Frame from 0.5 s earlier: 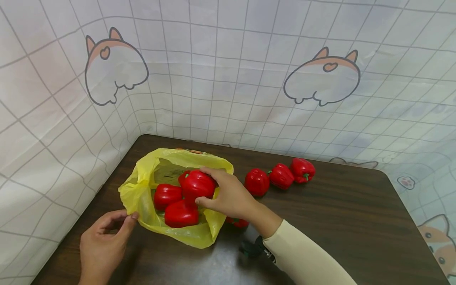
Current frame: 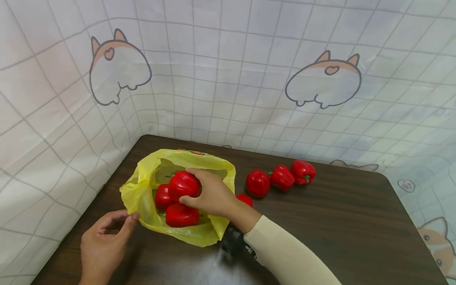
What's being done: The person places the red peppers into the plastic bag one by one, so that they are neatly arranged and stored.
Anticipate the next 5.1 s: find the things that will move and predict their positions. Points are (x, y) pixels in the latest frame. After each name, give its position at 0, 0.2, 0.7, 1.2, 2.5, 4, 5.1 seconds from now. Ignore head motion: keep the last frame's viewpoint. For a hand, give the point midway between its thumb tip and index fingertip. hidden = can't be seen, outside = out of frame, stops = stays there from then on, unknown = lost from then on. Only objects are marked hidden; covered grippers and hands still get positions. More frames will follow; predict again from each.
red bell pepper: (184, 186) (182, 183) (178, 183) (178, 179) (193, 189) stops
red bell pepper: (244, 204) (244, 204) (244, 204) (244, 204) (244, 204) (244, 204) (247, 221)
right hand: (185, 182) (183, 180) (180, 179) (183, 183) (192, 190) (236, 196) (243, 210)

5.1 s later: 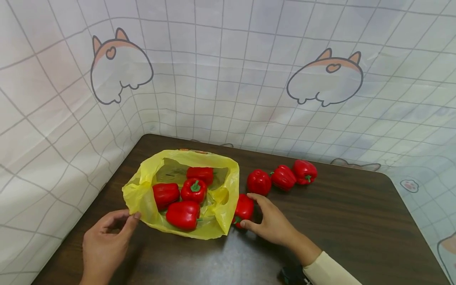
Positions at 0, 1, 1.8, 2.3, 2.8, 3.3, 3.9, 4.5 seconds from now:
red bell pepper: (243, 211) (250, 183) (233, 174) (209, 177) (192, 177) (179, 178) (177, 171) (171, 166)
left hand: (140, 211) (143, 201) stops
right hand: (243, 205) (253, 184) (236, 175) (213, 177) (195, 177) (183, 178) (183, 170) (191, 174)

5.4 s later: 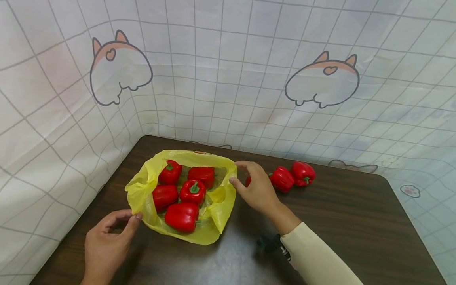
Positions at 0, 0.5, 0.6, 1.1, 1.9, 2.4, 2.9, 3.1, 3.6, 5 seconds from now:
red bell pepper: (249, 181) (255, 183) (256, 184) (256, 183) (257, 185) (260, 185) (257, 174) (254, 171) (244, 161) (219, 184)
left hand: (142, 211) (142, 211) (142, 211) (142, 211) (142, 210) (145, 209) (146, 208) (147, 208) (148, 207) (147, 222)
right hand: (233, 171) (251, 174) (252, 176) (255, 179) (257, 181) (259, 180) (258, 171) (255, 168) (247, 160) (219, 180)

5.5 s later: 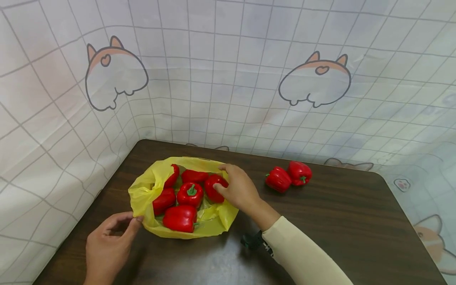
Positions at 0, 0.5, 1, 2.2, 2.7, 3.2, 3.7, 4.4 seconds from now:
left hand: (143, 213) (142, 213) (143, 205) (142, 205) (142, 205) (143, 205) stops
right hand: (217, 176) (227, 172) (245, 169) (277, 173) (280, 176) stops

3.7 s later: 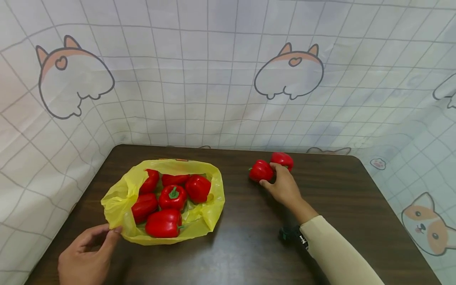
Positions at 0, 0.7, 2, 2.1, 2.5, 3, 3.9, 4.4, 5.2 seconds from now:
red bell pepper: (261, 171) (261, 172) (243, 176) (240, 176) (226, 181) (206, 191) (195, 213) stops
right hand: (264, 171) (263, 173) (246, 176) (243, 177) (230, 181) (213, 190) (204, 200) (222, 192) (253, 171)

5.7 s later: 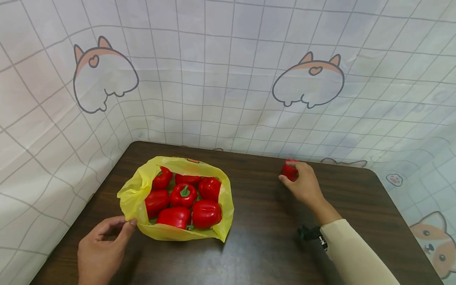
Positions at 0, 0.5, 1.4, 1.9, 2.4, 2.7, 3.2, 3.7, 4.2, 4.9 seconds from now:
red bell pepper: (291, 169) (292, 170) (293, 169) (288, 169) (275, 172) (268, 174) (253, 178) (230, 185) (209, 191) (179, 193)
right hand: (281, 169) (289, 166) (291, 166) (288, 167) (276, 171) (270, 174) (255, 179) (234, 186) (212, 191) (184, 196)

